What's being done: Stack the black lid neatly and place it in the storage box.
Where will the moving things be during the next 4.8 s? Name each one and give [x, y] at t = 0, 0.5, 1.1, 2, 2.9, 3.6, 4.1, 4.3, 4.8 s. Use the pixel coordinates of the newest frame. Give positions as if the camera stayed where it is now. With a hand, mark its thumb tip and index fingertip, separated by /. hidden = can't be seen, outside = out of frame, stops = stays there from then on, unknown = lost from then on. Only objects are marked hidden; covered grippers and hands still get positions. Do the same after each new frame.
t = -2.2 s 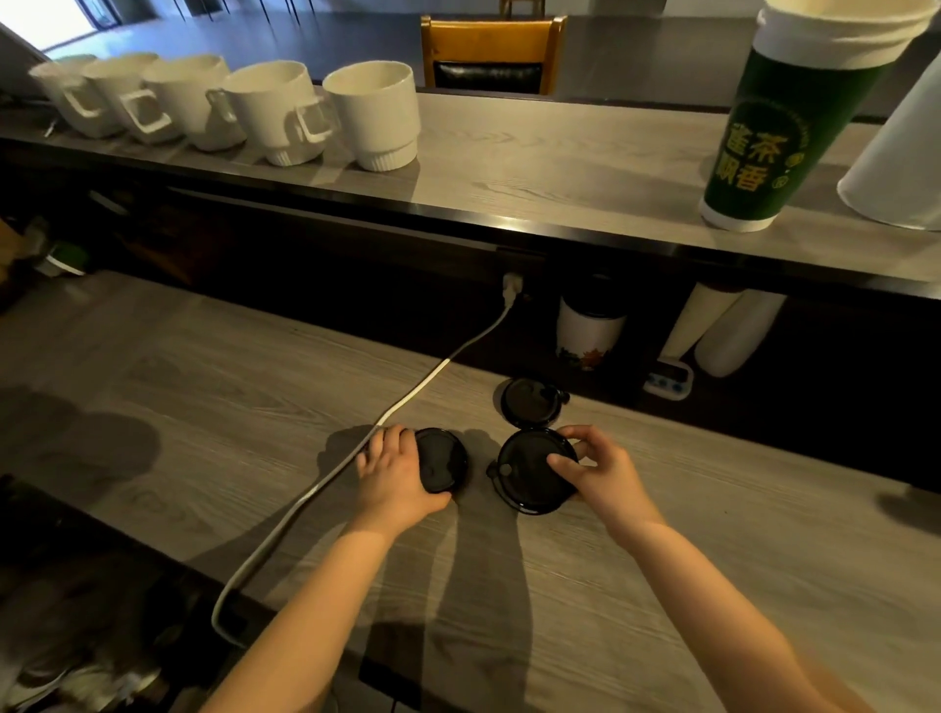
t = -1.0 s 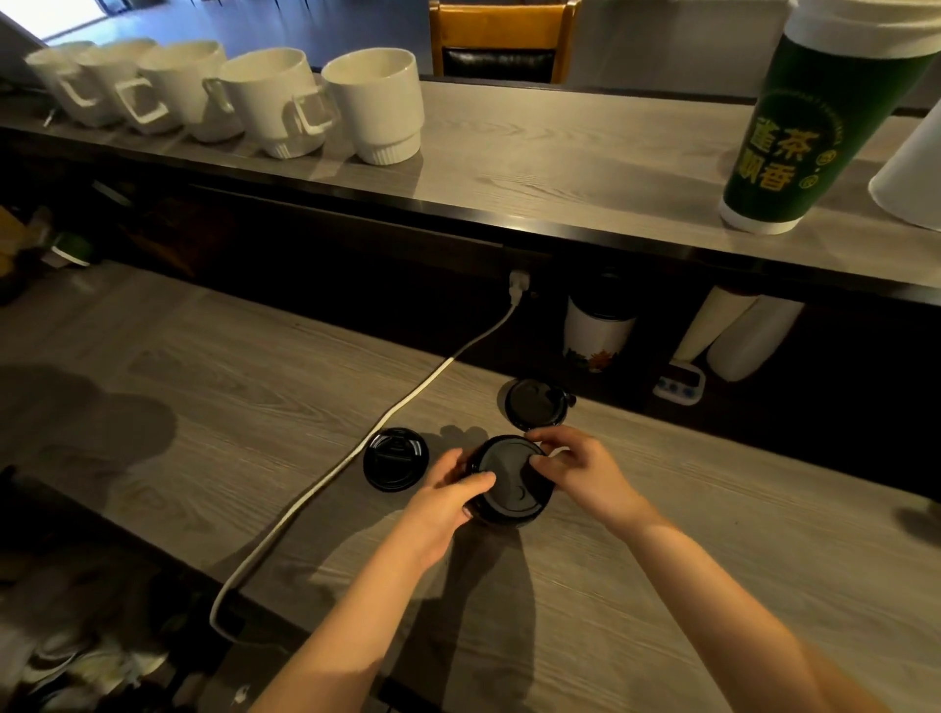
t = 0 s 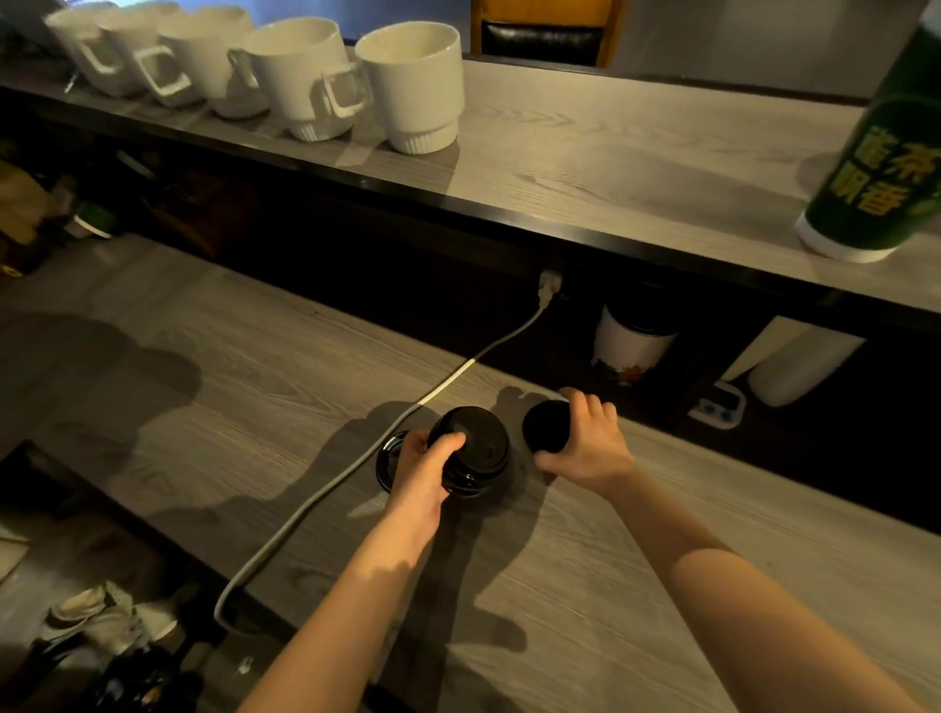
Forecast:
black cup lid stack: [470, 448] [503, 469] [502, 499] [366, 404] [640, 507] outside outside outside outside
black cup lid: [550, 428] [544, 461] hidden hidden hidden hidden hidden hidden hidden
glossy black cup lid: [397, 462] [397, 462] [397, 462] [402, 466] [780, 560] outside hidden outside hidden
left hand: [465, 438]/[455, 430] [498, 443]/[508, 431] [488, 507]/[491, 468] [357, 407]/[342, 403] [636, 505]/[607, 466] outside outside outside outside
right hand: [533, 452]/[563, 389] [518, 501]/[538, 412] [533, 497]/[530, 438] [396, 493]/[412, 414] [739, 594]/[830, 518] unknown

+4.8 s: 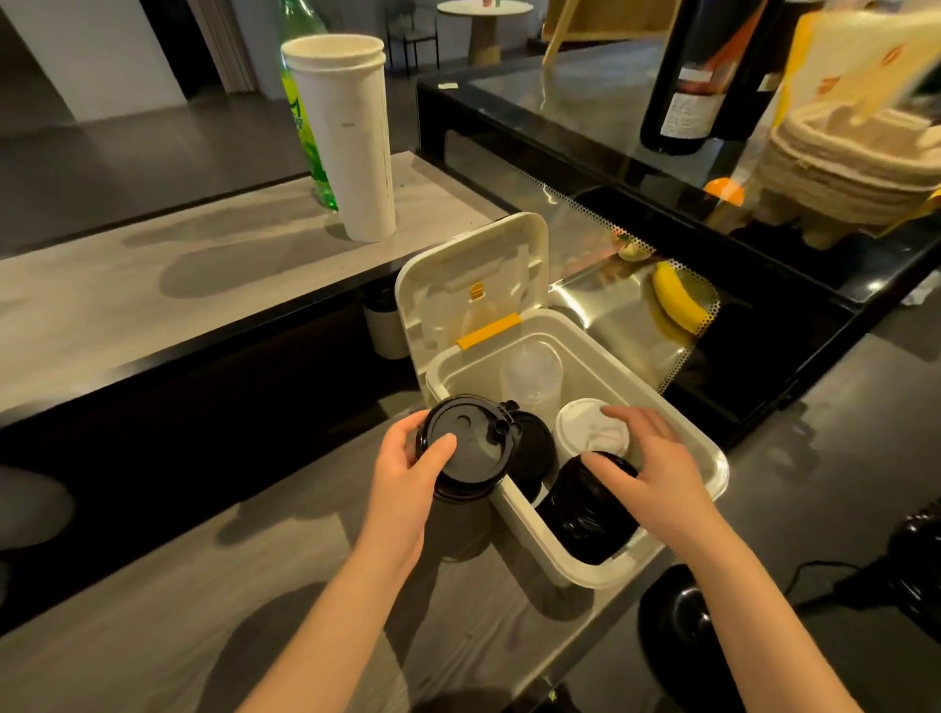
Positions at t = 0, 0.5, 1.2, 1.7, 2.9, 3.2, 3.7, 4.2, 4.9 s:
black cup lid stack: [468, 445] [532, 408] [522, 437] [516, 425] stops
left hand: [452, 436]/[438, 410] [520, 405]/[494, 394] [504, 437]/[483, 415] [500, 425]/[487, 403] [509, 411]/[495, 394] [534, 433]/[504, 388] [532, 430]/[496, 390] [523, 432]/[503, 384] [520, 439]/[504, 403]
right hand: [582, 454]/[593, 405] [545, 394]/[532, 366] [550, 444]/[522, 402] [511, 420]/[501, 381] [531, 354]/[520, 327] [534, 376]/[519, 342] [543, 368]/[530, 326] [590, 521]/[543, 458] [586, 498]/[554, 449]

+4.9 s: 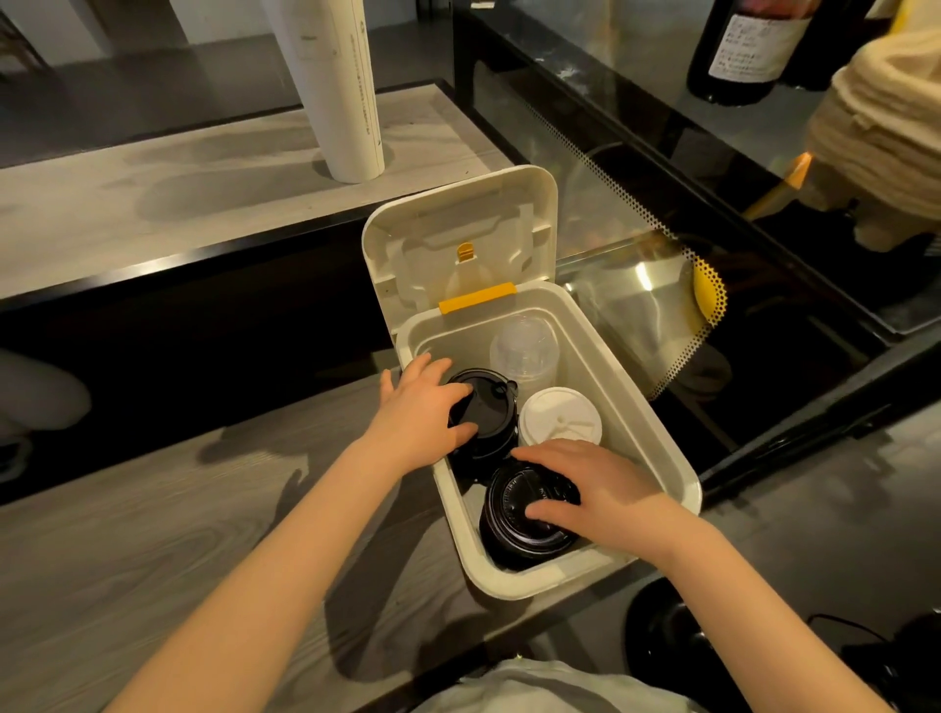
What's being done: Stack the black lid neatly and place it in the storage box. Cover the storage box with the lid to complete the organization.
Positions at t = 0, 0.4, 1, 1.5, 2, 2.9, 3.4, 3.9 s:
glossy black cup lid: [531, 507] [536, 484] [536, 484] [536, 484] [536, 484] hidden hidden hidden
white storage box: [544, 441] [544, 441] [544, 441] [544, 441] [544, 441] [544, 441] [542, 464] [521, 411]
white box lid with yellow strip: [463, 245] [463, 245] [463, 249] [466, 236] [469, 194] [539, 414] [532, 405] [511, 355]
left hand: [476, 422]/[472, 381] [465, 378]/[458, 344] [391, 208]/[378, 204] [394, 176]/[385, 188] [378, 87]/[375, 83] [541, 594]/[543, 540] [536, 565]/[545, 501] [514, 491]/[512, 434]
right hand: [518, 502]/[502, 441] [516, 418]/[506, 363] [487, 205]/[485, 170] [470, 157]/[494, 163] [486, 60]/[513, 62] [598, 573]/[596, 520] [599, 559]/[588, 513] [567, 464]/[554, 422]

